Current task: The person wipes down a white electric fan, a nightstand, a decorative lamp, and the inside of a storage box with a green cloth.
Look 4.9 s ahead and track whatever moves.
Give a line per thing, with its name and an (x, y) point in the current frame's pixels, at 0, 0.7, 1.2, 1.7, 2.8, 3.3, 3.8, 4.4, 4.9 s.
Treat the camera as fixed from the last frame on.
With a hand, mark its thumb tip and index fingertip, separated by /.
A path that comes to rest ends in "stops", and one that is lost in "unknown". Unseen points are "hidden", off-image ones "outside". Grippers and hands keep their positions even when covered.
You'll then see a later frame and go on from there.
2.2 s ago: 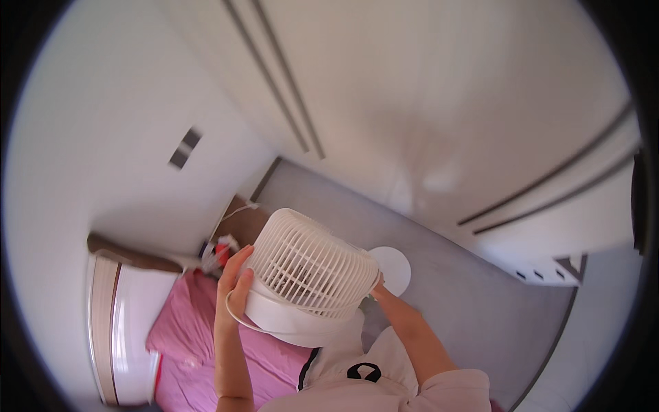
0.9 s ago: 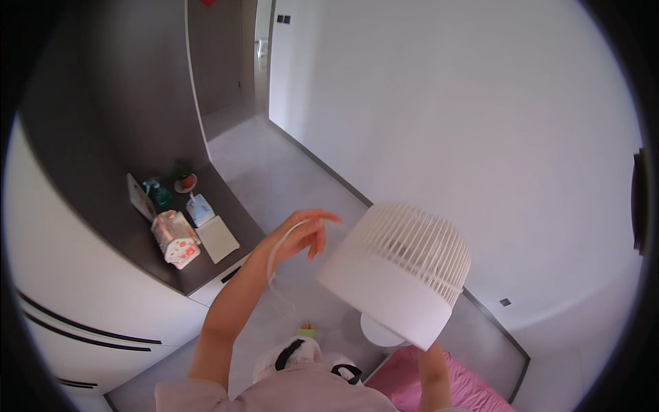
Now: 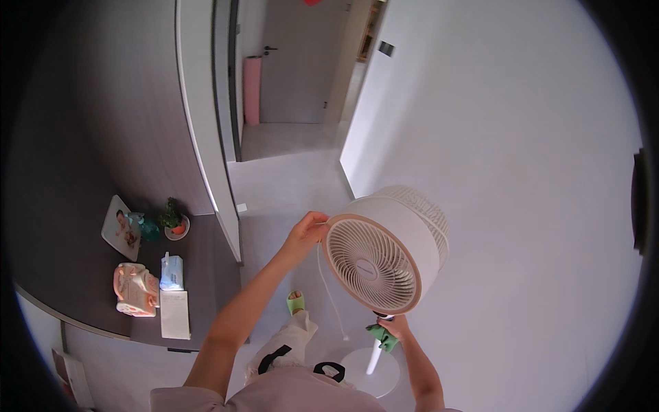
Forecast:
white electric pedestal fan: (385, 250) (328, 84) (268, 55) (221, 51) (135, 77) (103, 98) (83, 118) (78, 132) (78, 132)
green cloth: (384, 336) (337, 170) hidden hidden hidden hidden hidden (100, 159) (101, 162)
left hand: (325, 227)/(328, 219) (294, 101)/(289, 94) (241, 70)/(237, 70) (205, 64)/(199, 64) (129, 87)/(123, 88) (104, 105)/(95, 110) (86, 129)/(79, 133) (80, 149)/(73, 149) (82, 148)/(74, 150)
right hand: (378, 322)/(380, 315) (329, 151)/(329, 148) (302, 117)/(301, 116) (248, 98)/(246, 97) (155, 104)/(153, 104) (123, 119)/(122, 120) (106, 134)/(105, 136) (96, 153)/(95, 154) (95, 162)/(94, 164)

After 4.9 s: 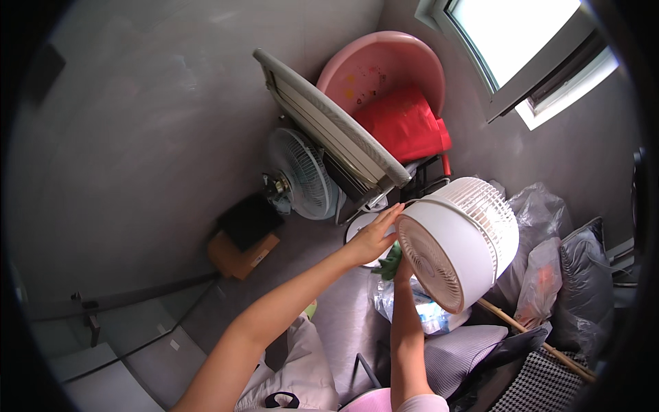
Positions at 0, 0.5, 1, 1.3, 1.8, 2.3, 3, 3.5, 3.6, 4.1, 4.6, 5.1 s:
white electric pedestal fan: (456, 243) (438, 282) hidden hidden hidden hidden hidden hidden hidden hidden hidden hidden
green cloth: (389, 264) (293, 320) (142, 394) outside hidden (63, 362) (33, 283) (27, 210) (29, 197) (56, 135) (91, 90) (133, 61)
left hand: (394, 236)/(403, 202) (276, 335)/(283, 315) outside outside unknown
right hand: (402, 248)/(408, 243) (315, 284)/(309, 284) (123, 381)/(126, 385) (115, 408)/(122, 411) unknown

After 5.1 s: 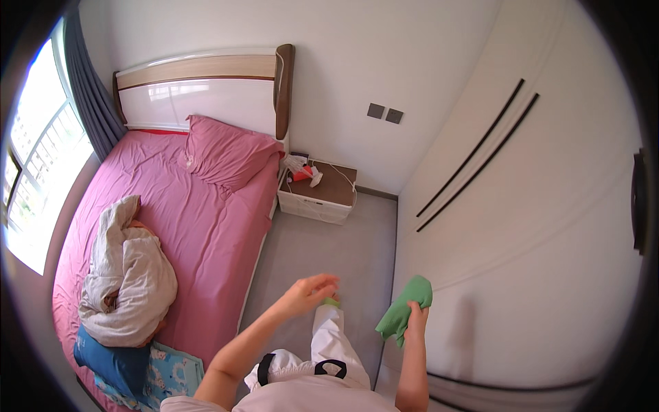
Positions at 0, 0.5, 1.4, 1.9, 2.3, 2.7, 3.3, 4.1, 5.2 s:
green cloth: (405, 310) (372, 207) (341, 189) (341, 189) (341, 189) (336, 186) (321, 160) (334, 168) (324, 181)
crystal table lamp: (301, 169) (301, 169) (301, 169) (301, 169) (301, 169) (296, 173) (320, 178) (323, 175) (315, 169)
white nightstand with brown top: (319, 191) (319, 191) (319, 191) (318, 189) (322, 183) (326, 175) stops
left hand: (332, 288)/(337, 281) (299, 223)/(300, 224) (286, 196)/(281, 191) (277, 190)/(268, 185) (284, 195)/(278, 188) (302, 178)/(301, 178) (325, 186)/(324, 185) (320, 188)/(322, 183) (318, 182)/(320, 183)
right hand: (410, 301)/(416, 292) (374, 205)/(376, 205) (345, 193)/(352, 183) (354, 188)/(354, 191) (357, 186)/(362, 181) (339, 199)/(335, 191) (321, 169)/(318, 158) (336, 159)/(330, 161) (320, 184)/(318, 185)

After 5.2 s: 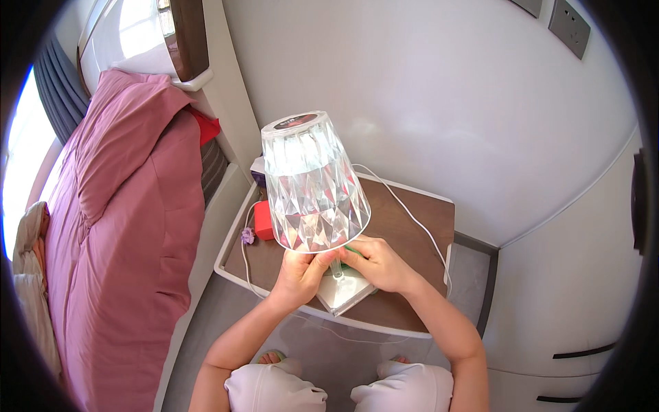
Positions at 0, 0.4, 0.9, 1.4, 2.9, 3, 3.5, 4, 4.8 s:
green cloth: (348, 257) (354, 275) (349, 277) (340, 294) (379, 261) (371, 269) (385, 246) (347, 293) (339, 294)
crystal table lamp: (316, 201) (314, 201) (301, 213) (279, 207) (290, 248) (292, 247) (287, 246) (280, 242) (324, 225)
left hand: (331, 248)/(341, 249) (328, 252)/(329, 245) (332, 268)/(334, 246) (313, 241)/(301, 226) (294, 280)/(291, 255) (286, 282)/(286, 263) (289, 284)/(286, 265) (292, 295)/(289, 269) (327, 288)/(317, 250)
right hand: (339, 255)/(334, 252) (355, 293)/(361, 282) (340, 286)/(346, 261) (354, 316)/(348, 306) (377, 290)/(370, 266) (378, 291)/(368, 269) (389, 258)/(378, 238) (332, 308)/(319, 290) (334, 300)/(327, 282)

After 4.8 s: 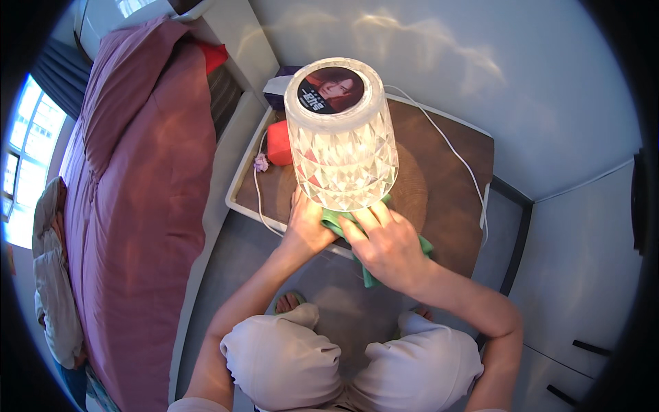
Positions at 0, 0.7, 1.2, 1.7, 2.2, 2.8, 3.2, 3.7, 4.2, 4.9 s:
green cloth: (360, 229) (414, 210) (359, 233) (409, 195) (387, 213) (384, 237) (394, 223) (510, 192) (500, 157) (424, 222)
crystal table lamp: (342, 142) (280, 138) stops
left hand: (349, 223)/(339, 179) (351, 224)/(321, 175) (342, 220)/(323, 179) (342, 220)/(326, 189) (303, 224)/(280, 183) (307, 184)/(303, 164) (308, 214)/(299, 211) (459, 281)/(477, 252) (447, 270)/(474, 243) (382, 237)/(396, 228)
right hand: (356, 236)/(348, 215) (422, 219)/(418, 212) (369, 228)/(366, 224) (397, 215)/(390, 189) (389, 234)/(380, 208) (395, 253)/(379, 234) (402, 247)/(394, 227) (522, 189)/(523, 175) (509, 153)/(509, 136) (435, 248)/(420, 232)

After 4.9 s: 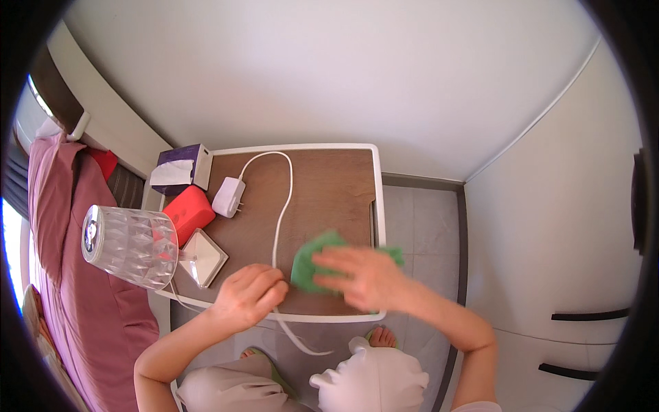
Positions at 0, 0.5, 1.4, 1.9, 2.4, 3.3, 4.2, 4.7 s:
green cloth: (324, 263) (307, 175) (304, 328) (360, 344) (373, 277) (410, 201) (246, 254) (310, 272)
crystal table lamp: (142, 247) (142, 247) (142, 247) (142, 247) (142, 247) (234, 214) (323, 153) (323, 153)
white charger with cable: (229, 197) (228, 196) (222, 200) (236, 194) (236, 193) hidden (241, 188) (241, 188)
left hand: (278, 293)/(283, 284) (236, 290)/(241, 276) (257, 239)/(274, 223) (324, 104)/(326, 91) (293, 190)/(286, 154) (268, 251)/(277, 235) (197, 279)/(196, 269) (171, 274)/(169, 265)
right hand: (347, 283)/(321, 275) (308, 193)/(294, 175) (324, 326)/(314, 331) (339, 331)/(327, 316) (341, 259)/(360, 249) (393, 173)/(393, 167) (258, 260)/(242, 237) (317, 280)/(302, 258)

